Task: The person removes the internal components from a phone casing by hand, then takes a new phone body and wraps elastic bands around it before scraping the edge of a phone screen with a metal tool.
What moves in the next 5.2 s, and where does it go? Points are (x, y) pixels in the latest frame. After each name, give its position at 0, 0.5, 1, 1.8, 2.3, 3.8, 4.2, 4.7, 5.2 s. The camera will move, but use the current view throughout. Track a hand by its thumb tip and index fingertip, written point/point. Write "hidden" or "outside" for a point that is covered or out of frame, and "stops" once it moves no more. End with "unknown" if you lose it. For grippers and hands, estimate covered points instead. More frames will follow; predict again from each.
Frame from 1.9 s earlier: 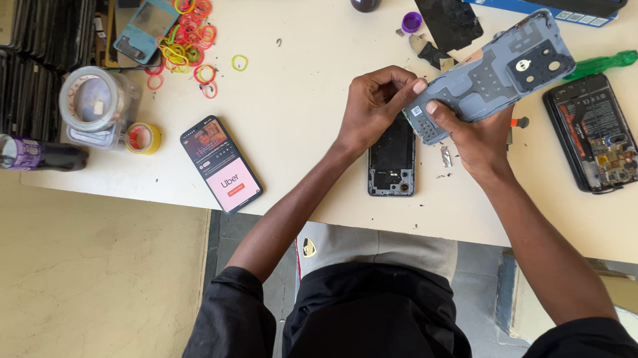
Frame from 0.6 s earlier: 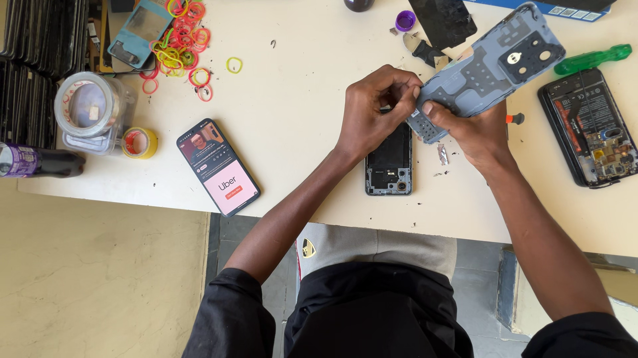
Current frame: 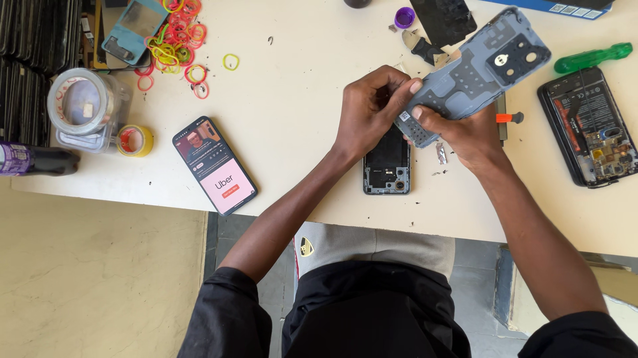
blue-grey phone back cover: (471, 80) (473, 77) (472, 81) (475, 79) (468, 81) (483, 75) (485, 76) (479, 78) (468, 90)
left hand: (415, 86)/(412, 91) (408, 100)/(415, 91) (413, 92)/(412, 93) (408, 91)/(412, 92) (410, 81)/(412, 97) (411, 89)/(409, 89) (404, 88)/(409, 91) (410, 84)/(421, 75) (417, 91)/(420, 89)
right hand: (418, 113)/(428, 90) (425, 113)/(443, 82) (421, 115)/(428, 92) (419, 108)/(431, 90) (416, 112)/(420, 95) (425, 108)/(438, 91) (429, 106)/(442, 90) (428, 113)/(442, 90) (417, 123)/(427, 97)

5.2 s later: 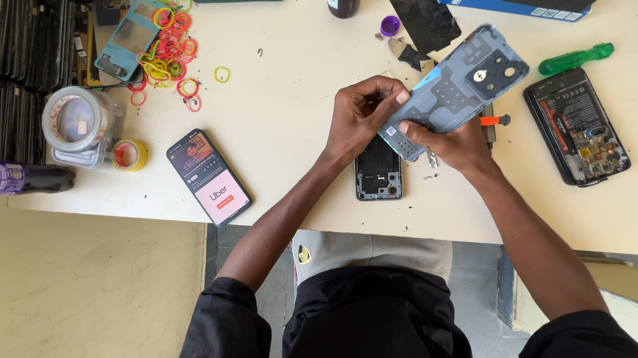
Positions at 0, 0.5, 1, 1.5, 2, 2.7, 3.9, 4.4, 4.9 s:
blue-grey phone back cover: (454, 95) (431, 109) (421, 116) (419, 116) (432, 108) (431, 100) (418, 119) stops
left hand: (404, 98)/(407, 96) (403, 90)/(399, 106) (396, 91)/(404, 83) (393, 86)/(402, 85) (390, 114)/(413, 81) (394, 83)/(398, 93) (389, 91)/(399, 90) (397, 92)/(394, 90) (397, 97)/(389, 97)
right hand: (406, 128)/(415, 103) (394, 151)/(397, 122) (390, 160)/(391, 128) (387, 157)/(389, 128) (395, 149)/(401, 98) (398, 145)/(405, 104) (391, 133)/(397, 108) (401, 125)/(406, 116) (404, 125)/(406, 118)

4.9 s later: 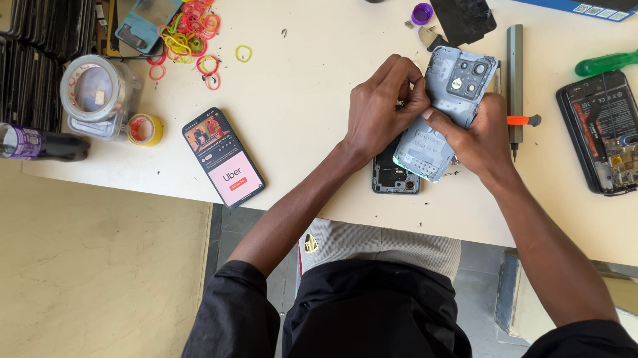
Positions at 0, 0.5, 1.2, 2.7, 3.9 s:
blue-grey phone back cover: (446, 113) (447, 113) (455, 108) (435, 122) (442, 119)
left hand: (422, 86)/(414, 85) (425, 86)/(417, 85) (407, 61)/(410, 78) (416, 72)/(415, 94) (423, 84)/(430, 83)
right hand: (426, 116)/(429, 108) (429, 114)/(431, 106) (435, 109)/(438, 96) (415, 130)/(421, 117) (420, 124)/(435, 91)

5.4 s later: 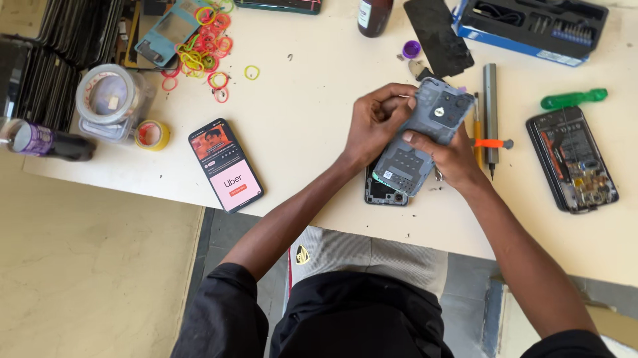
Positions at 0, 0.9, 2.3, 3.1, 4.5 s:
left hand: (413, 103)/(420, 96) (410, 91)/(410, 98) (411, 92)/(413, 89) (410, 104)/(401, 105) (402, 97)/(397, 92)
right hand: (408, 139)/(416, 114) (398, 145)/(403, 127) (401, 143)/(408, 120) (417, 119)/(418, 118) (422, 117)/(425, 125)

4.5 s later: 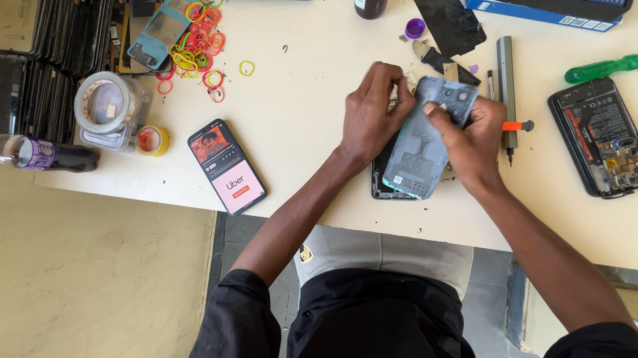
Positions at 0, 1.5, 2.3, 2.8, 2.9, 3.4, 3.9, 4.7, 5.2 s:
left hand: (404, 86)/(398, 81) (407, 79)/(418, 70) (414, 93)/(410, 98) (411, 88)/(413, 95) (414, 91)/(414, 90) (412, 93)/(411, 89) (411, 101)/(404, 95) (409, 96)/(411, 97) (412, 109)/(410, 105)
right hand: (427, 107)/(431, 115) (432, 111)/(432, 108) (423, 115)/(427, 118) (418, 116)/(423, 121) (420, 115)/(422, 113) (422, 116)/(424, 112) stops

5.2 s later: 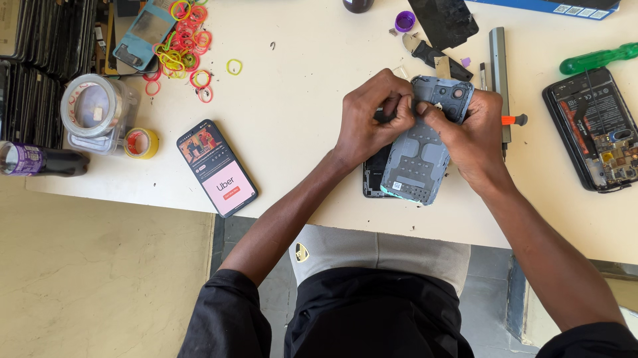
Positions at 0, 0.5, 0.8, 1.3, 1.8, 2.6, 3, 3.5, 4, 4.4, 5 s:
blue-grey phone back cover: (427, 139) (428, 134) (427, 136) (426, 136) (440, 129) (421, 145) (427, 138) (421, 141) (423, 139) (422, 142) (427, 139)
left hand: (408, 101)/(406, 97) (393, 87)/(400, 87) (390, 78)/(397, 83) (394, 88)/(398, 92) (376, 67)/(378, 92) (405, 78)/(403, 90) (402, 87)/(412, 80) (398, 93)/(400, 82) (396, 85)/(402, 83) (402, 88)/(403, 81) (402, 81)/(410, 79)
right hand: (421, 109)/(419, 110) (423, 105)/(429, 109) (422, 106)/(421, 104) (422, 107)/(422, 103) (432, 100)/(434, 100) (410, 119)/(413, 121) (418, 112)/(419, 110) (411, 120)/(413, 111) (413, 118)/(416, 115) (411, 121)/(413, 113) (418, 115)/(423, 117)

